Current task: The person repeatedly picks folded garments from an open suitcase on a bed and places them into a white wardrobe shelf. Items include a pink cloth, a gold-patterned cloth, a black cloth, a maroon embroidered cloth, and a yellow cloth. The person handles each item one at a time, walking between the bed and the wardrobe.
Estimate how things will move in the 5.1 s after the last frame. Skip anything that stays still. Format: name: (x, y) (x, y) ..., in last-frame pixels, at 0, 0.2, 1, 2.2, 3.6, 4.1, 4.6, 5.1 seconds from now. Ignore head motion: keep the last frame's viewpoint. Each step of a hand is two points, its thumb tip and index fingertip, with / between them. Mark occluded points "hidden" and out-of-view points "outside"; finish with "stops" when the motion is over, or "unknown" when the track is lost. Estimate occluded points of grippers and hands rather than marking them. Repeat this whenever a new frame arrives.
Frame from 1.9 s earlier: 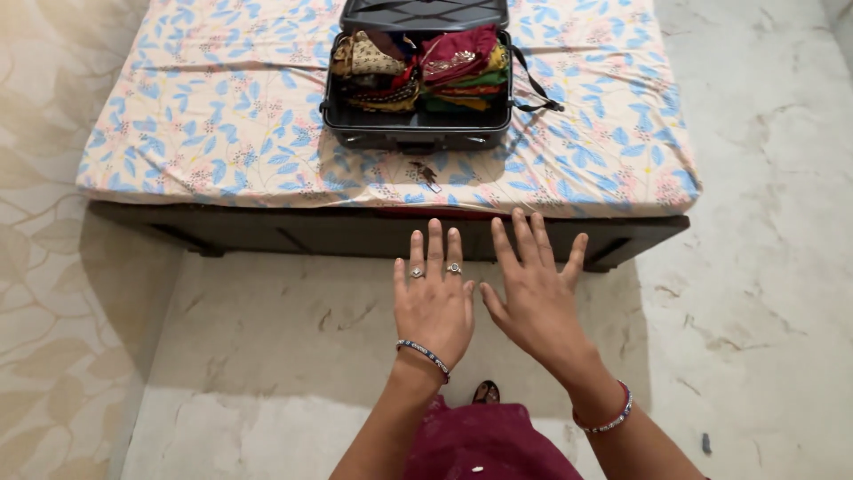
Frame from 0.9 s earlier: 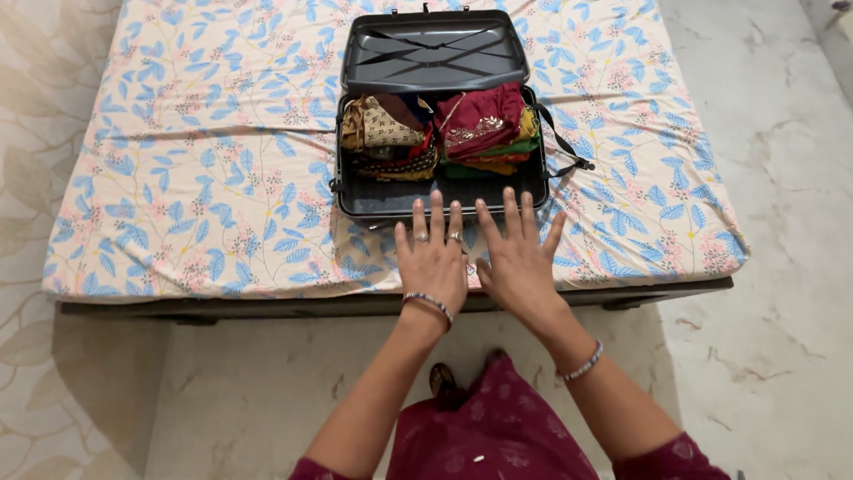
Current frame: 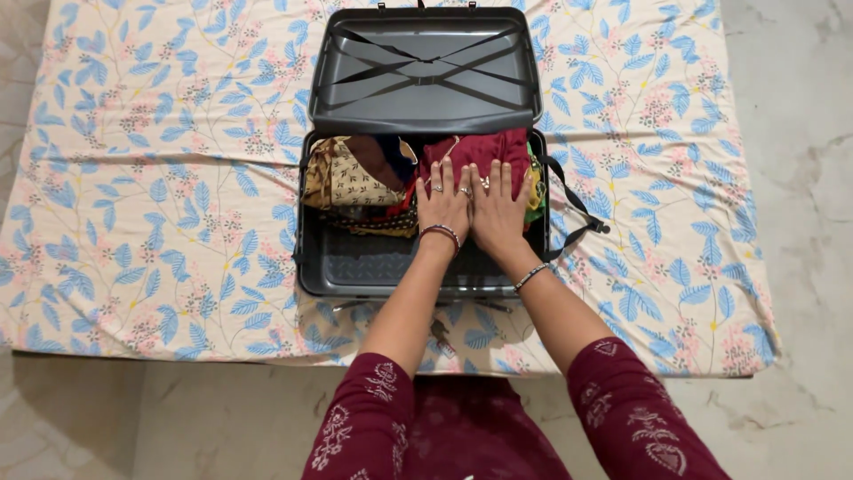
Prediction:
maroon embroidered cloth: (475, 160) (475, 160) (468, 155) (466, 160) (472, 176) (469, 195) (450, 222) (392, 275)
left hand: (465, 197)/(463, 164) (468, 192)/(457, 165) (442, 181)/(420, 180) (450, 191)/(431, 180) (416, 182)/(434, 175) (430, 197)/(423, 185) (410, 243)/(411, 196) (362, 280)/(370, 221)
right hand: (471, 197)/(477, 163) (474, 189)/(489, 153) (469, 186)/(481, 146) (485, 165)/(510, 148) (483, 165)/(476, 155) (497, 207)/(522, 148) (484, 239)/(472, 200) (441, 289)/(439, 227)

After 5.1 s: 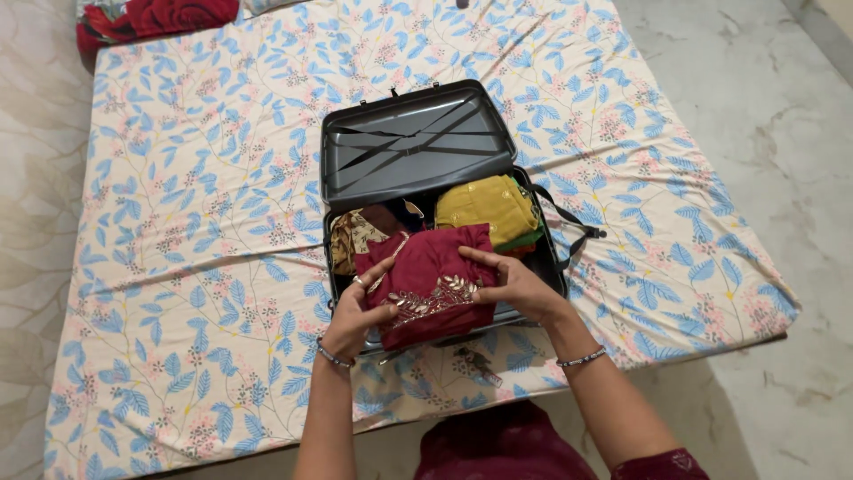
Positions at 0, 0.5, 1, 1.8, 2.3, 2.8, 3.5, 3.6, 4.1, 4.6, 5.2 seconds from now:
maroon embroidered cloth: (429, 284) (406, 320) (406, 342) (498, 384) (600, 473) outside outside outside outside outside hidden
left hand: (398, 312)/(395, 261) (369, 364)/(373, 297) (357, 381)/(377, 310) (433, 392)/(478, 337) (523, 455)/(588, 413) outside outside outside outside outside unknown
right hand: (472, 302)/(457, 251) (453, 355)/(445, 290) (445, 392)/(454, 320) (517, 454)/(556, 390) outside outside outside outside outside outside unknown

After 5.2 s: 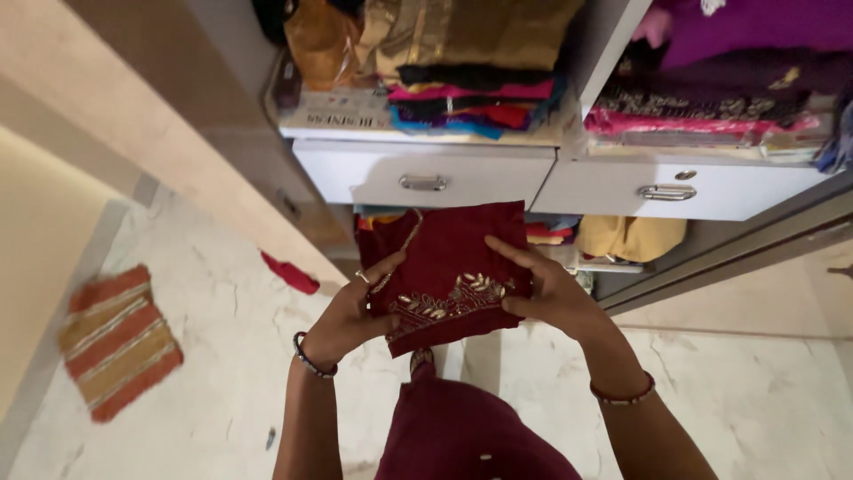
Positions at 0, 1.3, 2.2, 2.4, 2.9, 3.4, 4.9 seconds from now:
maroon embroidered cloth: (446, 275) outside (502, 2) outside outside (501, 2) outside
stack of multicolored folded clothes: (473, 64) (473, 64) (473, 64) (473, 64) (473, 64) (473, 64) (488, 83)
left hand: (396, 326)/(403, 257) (368, 35)/outside (434, 31)/outside (433, 12)/outside outside outside (447, 3)/(446, 10)
right hand: (506, 310)/(490, 242) (567, 46)/outside (556, 30)/outside outside outside outside outside

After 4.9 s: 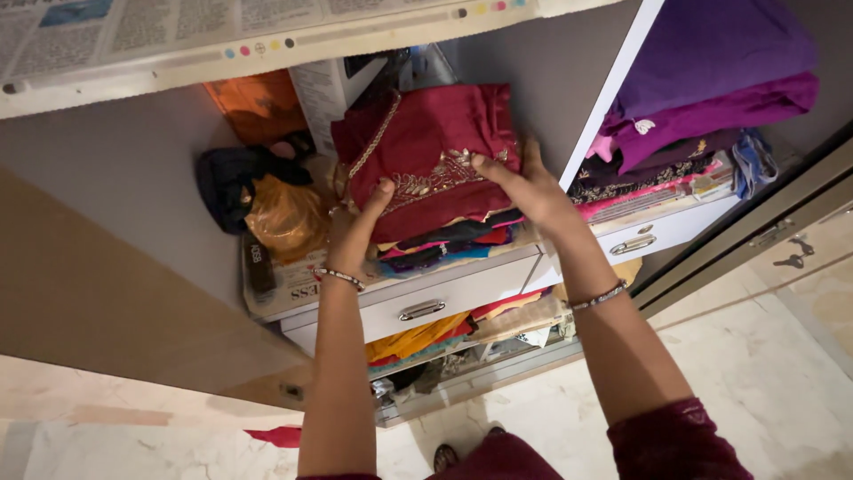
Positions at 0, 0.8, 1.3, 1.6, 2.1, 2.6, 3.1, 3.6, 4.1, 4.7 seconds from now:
maroon embroidered cloth: (429, 160) (436, 169) (431, 166) (431, 161) (435, 172) (431, 191) (437, 181) (406, 188) (366, 223) outside
stack of multicolored folded clothes: (446, 240) (454, 246) (452, 249) (449, 246) (446, 258) (446, 273) (452, 281) (430, 293) (416, 335) (393, 200)
left hand: (387, 186)/(375, 178) (386, 189)/(371, 173) (387, 189)/(380, 174) (384, 183)/(370, 166) (387, 202)/(378, 194) (390, 225)/(341, 217) (387, 224)/(361, 201) (346, 232)/(372, 225) (284, 282)/(291, 238) unknown
right hand: (480, 162)/(530, 129) (492, 164)/(501, 167) (487, 163)/(486, 167) (492, 161)/(485, 167) (494, 186)/(491, 184) (491, 215)/(488, 182) (509, 203)/(493, 178) (487, 186)/(472, 184) (490, 312)/(459, 215) outside

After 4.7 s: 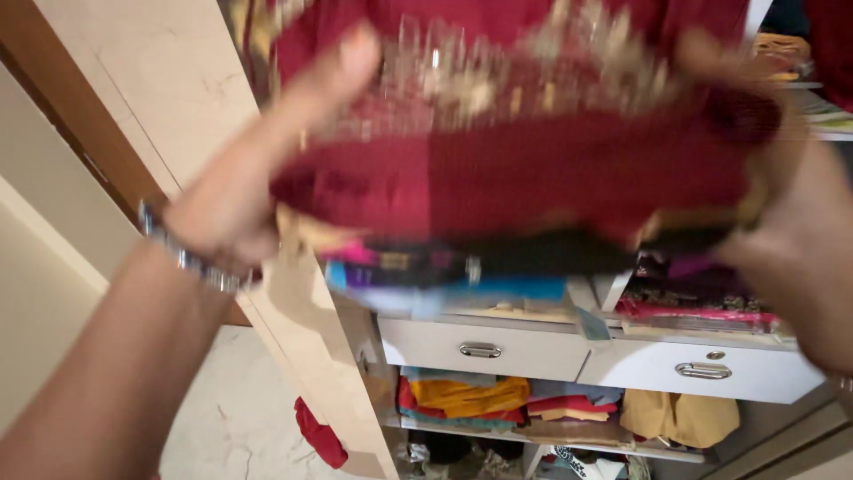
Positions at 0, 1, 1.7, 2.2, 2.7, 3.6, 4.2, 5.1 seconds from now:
maroon embroidered cloth: (513, 113) outside outside outside outside hidden hidden hidden
stack of multicolored folded clothes: (500, 267) (533, 46) (541, 47) (538, 39) (543, 56) (543, 56) hidden hidden
left hand: (324, 90)/(402, 99) outside outside outside outside (466, 243)/(442, 185) (436, 437)/(396, 398) outside
right hand: (639, 133)/(617, 124) outside outside outside outside (474, 237)/(476, 180) (446, 436)/(419, 393) outside

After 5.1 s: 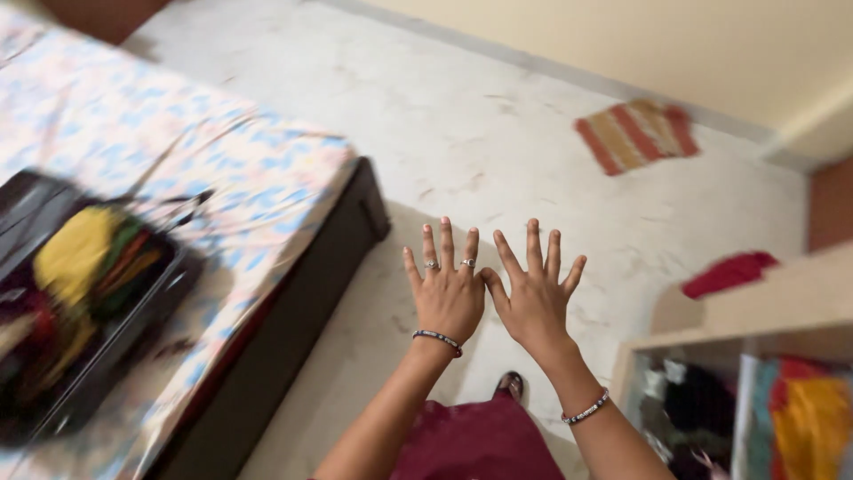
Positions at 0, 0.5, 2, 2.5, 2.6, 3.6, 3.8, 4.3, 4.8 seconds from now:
yellow folded cloth: (76, 256) (76, 256) (76, 256) (76, 256) (76, 256) (66, 264) (76, 264) (95, 262) (110, 268)
left hand: (478, 273)/(473, 231) (309, 317)/(271, 283) (124, 304)/(82, 289) (90, 273)/(72, 262) (97, 274)/(73, 263) (103, 269)/(97, 264) (100, 278)/(93, 276) (72, 305)/(101, 312) (75, 285)/(91, 300)
right hand: (485, 276)/(496, 236) (310, 303)/(297, 268) (137, 299)/(99, 280) (113, 274)/(90, 261) (108, 272)/(85, 256) (103, 256)/(110, 231) (106, 252)/(121, 241) (118, 247)/(117, 251) (147, 253)/(143, 256)

